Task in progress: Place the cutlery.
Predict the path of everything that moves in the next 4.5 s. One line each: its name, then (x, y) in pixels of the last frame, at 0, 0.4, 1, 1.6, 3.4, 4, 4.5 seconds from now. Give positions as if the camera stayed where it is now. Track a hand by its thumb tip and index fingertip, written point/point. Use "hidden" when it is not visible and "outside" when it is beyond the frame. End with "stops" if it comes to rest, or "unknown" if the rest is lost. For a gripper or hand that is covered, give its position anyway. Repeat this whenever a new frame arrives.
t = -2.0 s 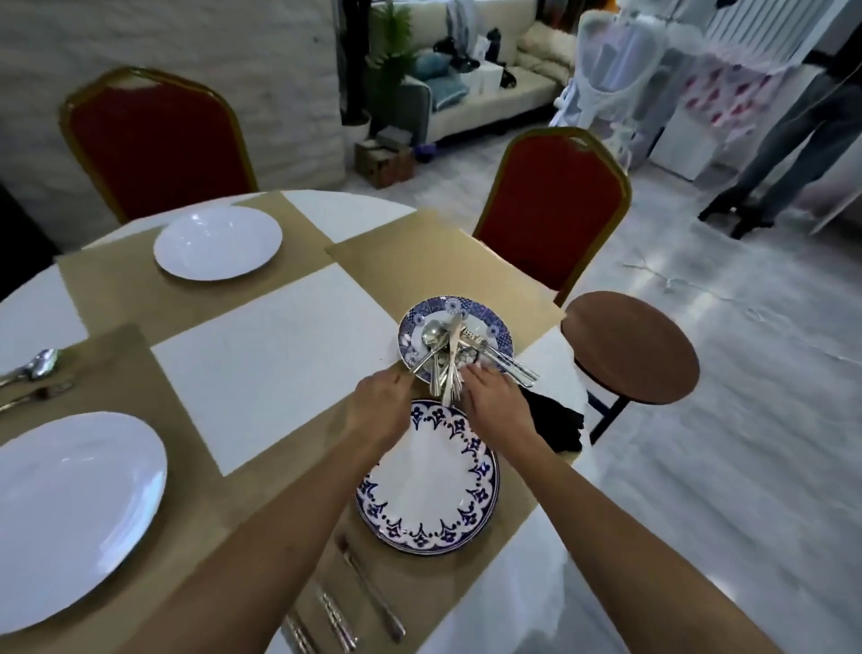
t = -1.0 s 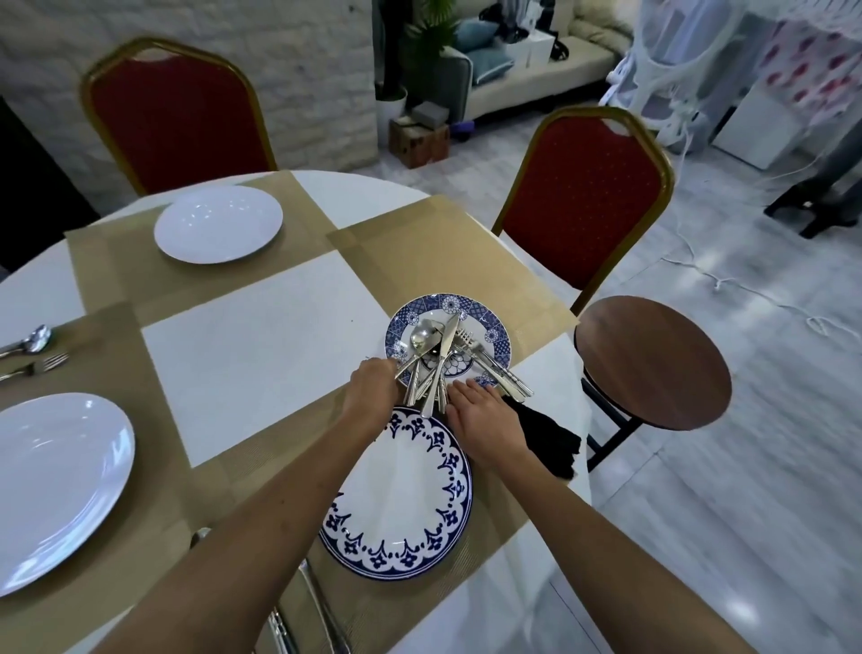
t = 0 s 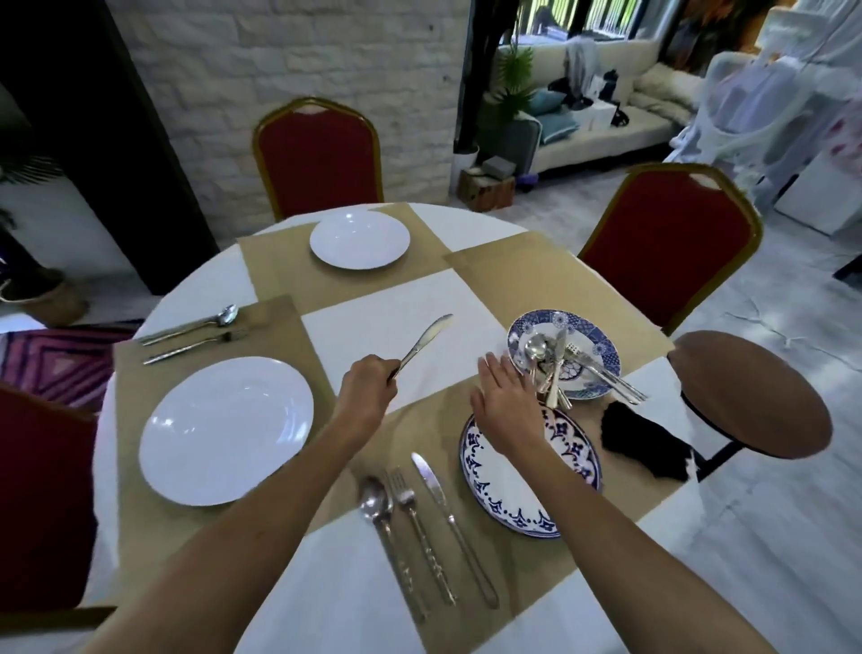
silver table knife: (419, 345) (307, 352) (207, 344) (196, 355) (222, 379) (225, 363) (225, 363)
left hand: (378, 383)/(385, 388) (230, 388)/(246, 394) (115, 380)/(123, 390) (90, 381)/(92, 387) (149, 401)/(176, 395) (133, 379)/(165, 364) (110, 487)/(164, 441)
right hand: (475, 384)/(483, 355) (332, 404)/(355, 370) (189, 414)/(237, 384) (79, 457)/(129, 446) (108, 434)/(157, 418) (68, 445)/(128, 443) (93, 579)/(167, 547)

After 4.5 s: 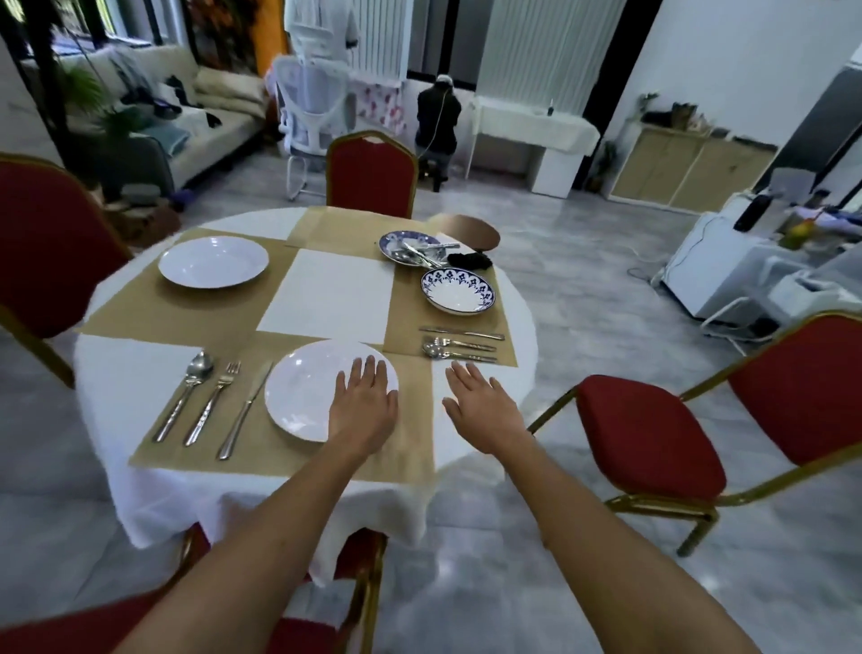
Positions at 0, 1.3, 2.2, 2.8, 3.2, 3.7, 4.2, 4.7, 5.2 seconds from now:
silver spoon: hidden hidden (413, 252) (412, 252) (406, 245) (376, 286) (303, 369) outside outside
silver fork: hidden hidden (429, 243) (432, 233) (431, 213) (406, 263) (342, 339) (116, 478) outside
left hand: (391, 387)/(379, 356) (432, 270)/(423, 270) (420, 259)/(414, 260) (416, 259)/(419, 262) (413, 253)/(409, 259) (382, 293)/(386, 303) (315, 384)/(325, 397) outside outside
right hand: (446, 396)/(449, 365) (456, 255)/(451, 249) (442, 240)/(443, 240) (441, 233)/(450, 235) (441, 216)/(443, 222) (409, 280)/(415, 276) (348, 350)/(340, 343) (120, 521)/(132, 501) outside

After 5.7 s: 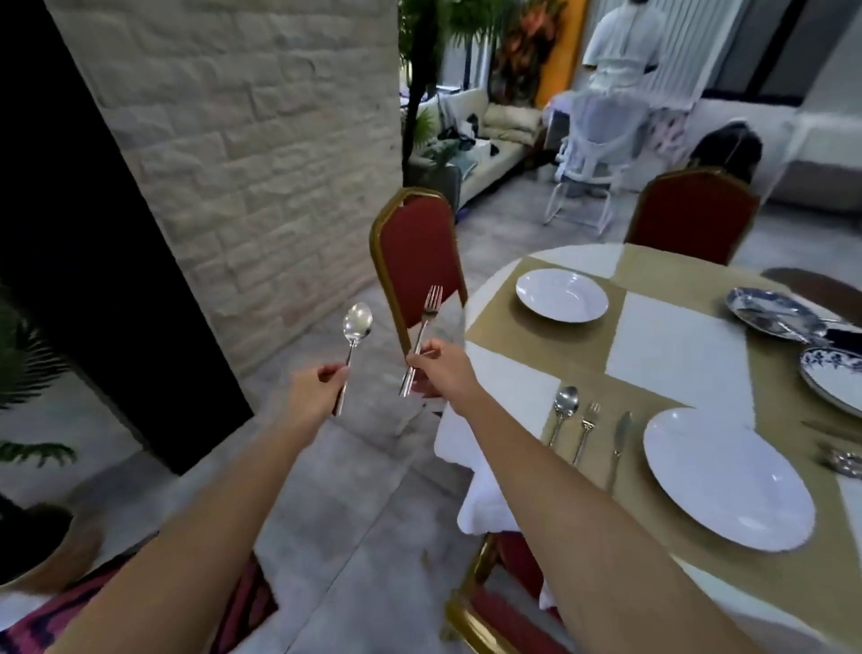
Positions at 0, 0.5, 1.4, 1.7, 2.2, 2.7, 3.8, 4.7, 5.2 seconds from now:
silver spoon: (349, 353) (374, 287) (448, 190) (469, 196) (527, 215) (560, 266) (569, 270) stops
silver fork: (420, 340) (424, 301) (479, 217) (487, 234) (529, 252) (548, 267) (541, 270) (553, 277) (556, 275)
left hand: (347, 370)/(347, 373) (365, 292)/(368, 297) (437, 195)/(441, 199) (452, 201)/(460, 203) (508, 217)/(519, 219) (541, 264)/(550, 268) (547, 268)/(572, 272) (551, 261)/(580, 261) (550, 261)/(580, 262)
right hand: (409, 358)/(413, 357) (412, 313)/(412, 313) (464, 222)/(459, 221) (471, 232)/(471, 228) (513, 245)/(513, 243) (533, 258)/(534, 256) (530, 261)/(531, 258) (542, 265)/(545, 268) (537, 263)/(540, 268)

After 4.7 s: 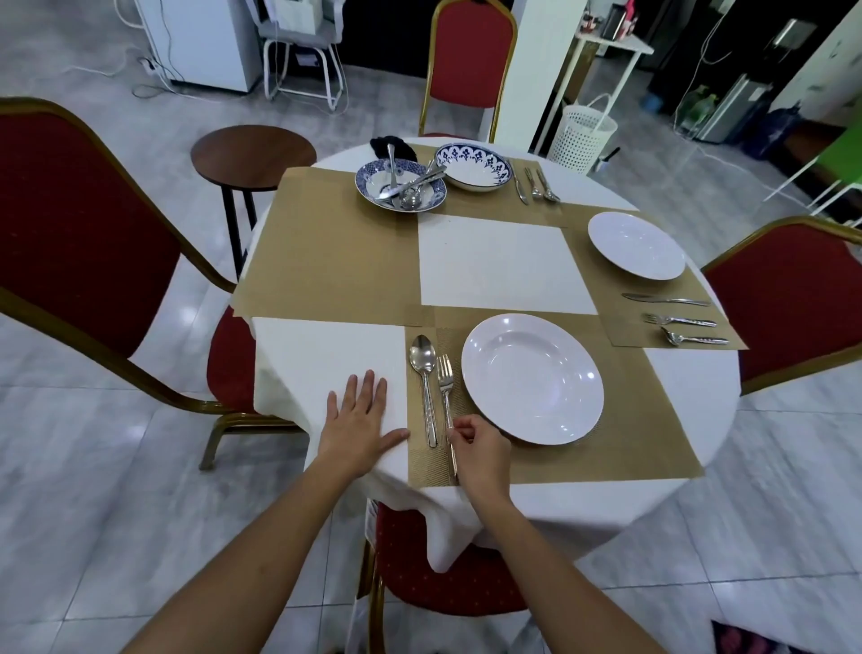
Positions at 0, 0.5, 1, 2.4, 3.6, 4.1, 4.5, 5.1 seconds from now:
silver fork: (448, 410) (451, 403) (453, 387) stops
white plate: (532, 379) (532, 379) (532, 379) (530, 377) (554, 375) stops
left hand: (406, 424)/(379, 374) (407, 426)/(380, 375) (407, 426)/(381, 375) (407, 426)/(382, 376) (408, 424)/(382, 376) (595, 433)/(572, 380) (845, 441)/(804, 383) (832, 297)/(793, 266)
right hand: (452, 430)/(451, 423) (457, 440)/(460, 431) (447, 439)/(452, 402) (566, 428)/(596, 416) (599, 424)/(624, 416) (699, 444)/(707, 407) outside outside

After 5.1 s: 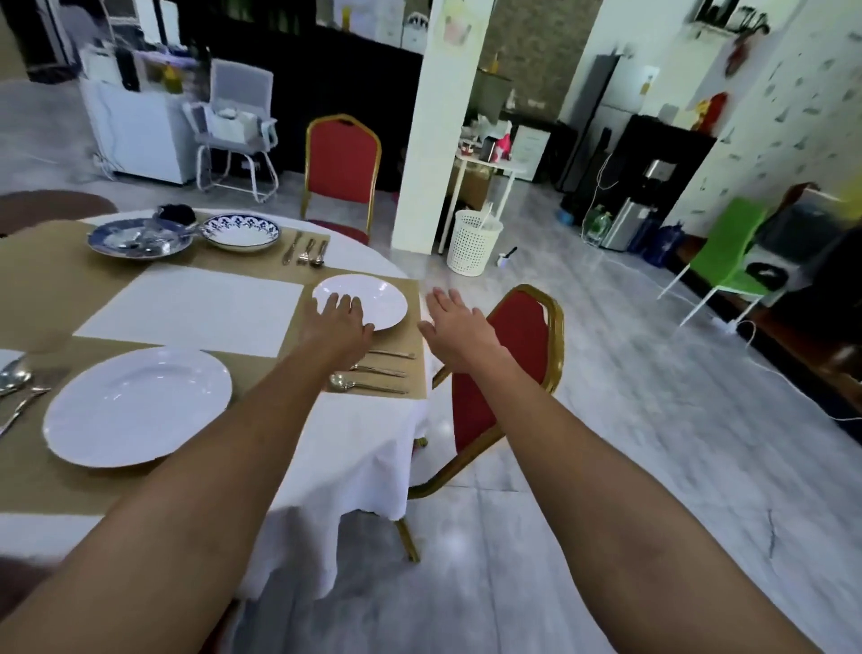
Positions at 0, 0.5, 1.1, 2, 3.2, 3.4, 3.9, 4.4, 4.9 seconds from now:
left hand: (365, 324)/(351, 298) (438, 280)/(417, 265) (457, 243)/(436, 241) (394, 198)/(375, 198) (265, 216)/(251, 222) (264, 220)/(257, 232) (276, 220)/(283, 240) stops
right hand: (425, 321)/(432, 294) (492, 273)/(491, 252) (495, 230)/(483, 214) (406, 183)/(388, 174) (217, 193)/(208, 200) (197, 203)/(196, 211) (192, 223)/(177, 232) (176, 220)/(171, 227) (170, 222)/(161, 228)

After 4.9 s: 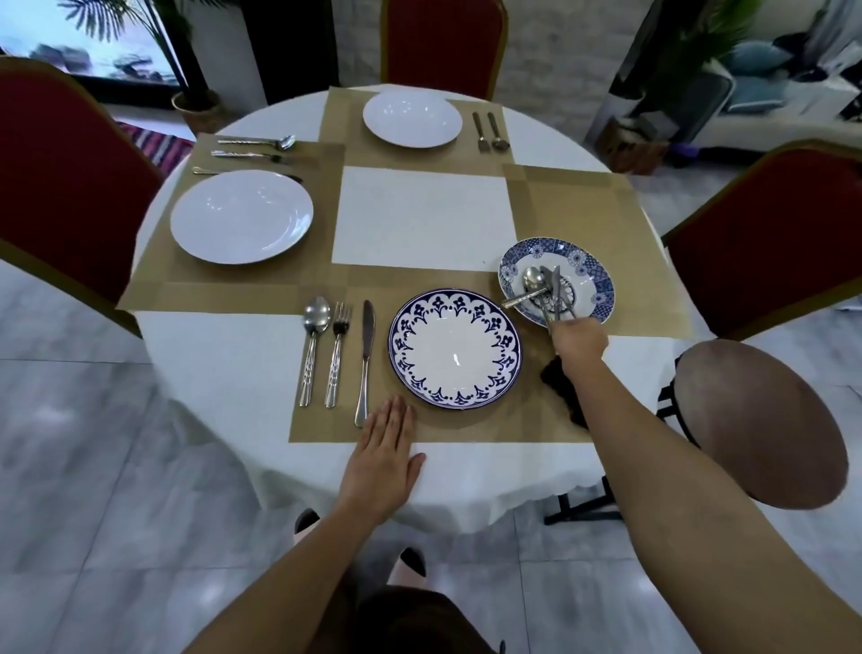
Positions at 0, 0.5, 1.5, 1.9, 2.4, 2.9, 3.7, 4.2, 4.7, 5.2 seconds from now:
silver table knife: (556, 305) (525, 255) (239, 146) (232, 109) (256, 80) (204, 42) (320, 24) (372, 6) (425, 30) (455, 63)
left hand: (419, 441)/(400, 413) (399, 440)/(386, 414) (82, 147)/(89, 106) (97, 87)/(114, 58) (138, 31)/(166, 21) (133, 6)/outside outside outside outside/(457, 3) (480, 50)/(494, 62)
right hand: (555, 323)/(564, 332) (529, 282)/(514, 286) (222, 158)/(216, 178) (209, 108)/(202, 133) (235, 78)/(226, 86) (184, 39)/(180, 55) (312, 25)/(301, 29) (370, 10)/(361, 13) (424, 37)/(418, 38) (454, 72)/(448, 67)

